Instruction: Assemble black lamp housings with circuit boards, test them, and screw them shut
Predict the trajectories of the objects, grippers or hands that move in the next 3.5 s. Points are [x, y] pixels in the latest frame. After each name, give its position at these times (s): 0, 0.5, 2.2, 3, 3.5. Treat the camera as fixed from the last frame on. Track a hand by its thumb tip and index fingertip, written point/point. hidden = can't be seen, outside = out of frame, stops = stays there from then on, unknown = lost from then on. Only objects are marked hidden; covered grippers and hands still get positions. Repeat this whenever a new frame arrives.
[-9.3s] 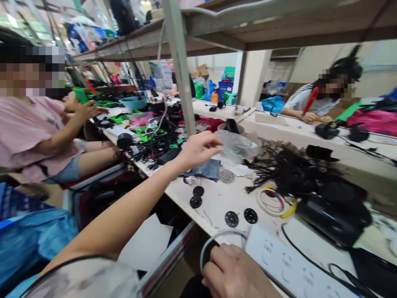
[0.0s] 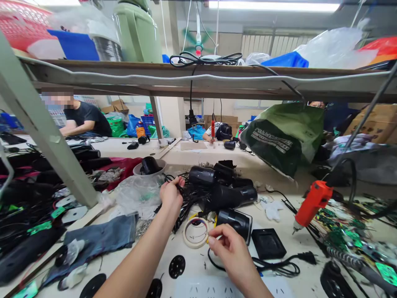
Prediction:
bundled black power cord: [182, 199] [188, 220] [218, 255] [212, 263] [208, 256]
left hand: [173, 172]/[174, 172] [187, 208]/[185, 201] [210, 265]/[198, 233] [204, 285]/[194, 268] [195, 276]/[185, 279]
right hand: [210, 238]/[207, 238] [208, 235]/[205, 235] [240, 256]/[232, 238] [242, 248]/[230, 241] [240, 246]/[230, 246]

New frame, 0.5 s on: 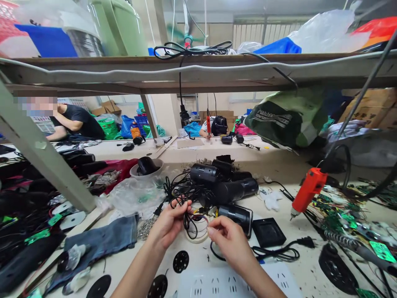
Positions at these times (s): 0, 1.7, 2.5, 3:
bundled black power cord: [188, 217] [220, 248] [214, 256] [210, 251]
left hand: [187, 206]/[184, 199] [212, 259]/[199, 229] [206, 279]/[196, 263] [197, 271]/[187, 274]
right hand: [208, 230]/[206, 230] [241, 248]/[233, 231] [242, 240]/[231, 235] [240, 238]/[231, 239]

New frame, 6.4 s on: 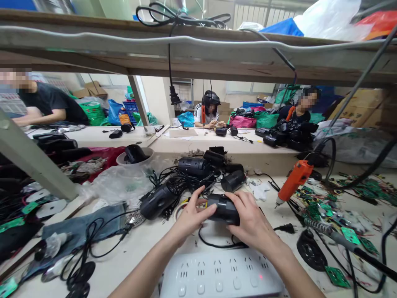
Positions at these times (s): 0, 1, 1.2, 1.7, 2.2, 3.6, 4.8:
black cylindrical lamp housing: [223, 209] [219, 212] [218, 209] [234, 208] [265, 186] [228, 223] [232, 218]
orange electric screwdriver: [294, 180] [294, 180] [294, 180] [294, 180] [294, 180] [294, 180] [281, 207]
left hand: [214, 204]/[203, 187] [199, 176]/[208, 162] [201, 180]/[211, 173] [208, 167]/[208, 161] [210, 182]/[214, 175] [229, 224]/[218, 215] [241, 227]/[237, 211]
right hand: [236, 220]/[225, 194] [232, 226]/[218, 199] [231, 222]/[217, 197] [240, 225]/[233, 193] [280, 195]/[264, 169] [302, 190]/[321, 187] [298, 211]/[263, 194]

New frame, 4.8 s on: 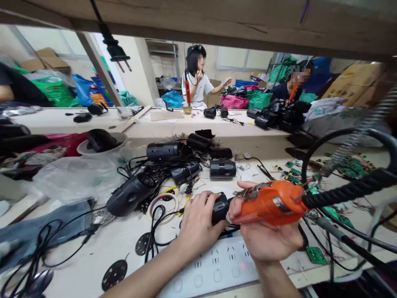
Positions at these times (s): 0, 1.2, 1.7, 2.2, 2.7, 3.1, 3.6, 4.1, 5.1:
black cylindrical lamp housing: [214, 210] [220, 209] [220, 208] [204, 217] [202, 217] [200, 217] [196, 218] [206, 215] [208, 213]
orange electric screwdriver: [268, 204] [229, 176] [227, 177] [194, 201] [167, 191] [159, 188] [167, 199] hidden [265, 178]
left hand: [224, 219]/[221, 201] [225, 221]/[215, 204] [228, 221]/[219, 201] [202, 231]/[193, 198] [204, 230]/[194, 202] [202, 230]/[197, 204] [202, 228]/[198, 204] [206, 233]/[201, 206] [204, 227]/[201, 206]
right hand: [290, 212]/[247, 189] [252, 175]/[227, 168] [251, 176]/[226, 169] [245, 185]/[201, 176] [222, 183]/[191, 175] [217, 194]/[191, 187] [214, 192]/[188, 190] [259, 211]/[219, 184] unknown

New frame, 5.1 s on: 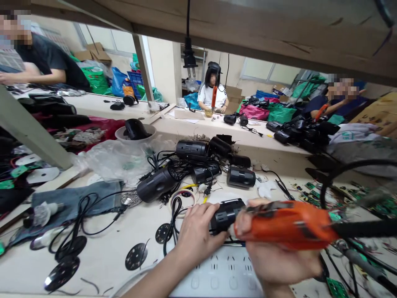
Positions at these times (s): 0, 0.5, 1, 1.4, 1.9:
orange electric screwdriver: [315, 194] [313, 190] [332, 201] stops
left hand: [222, 229]/[221, 208] [221, 236]/[216, 205] [208, 237]/[216, 209] [211, 236]/[211, 206] [215, 239]/[214, 206]

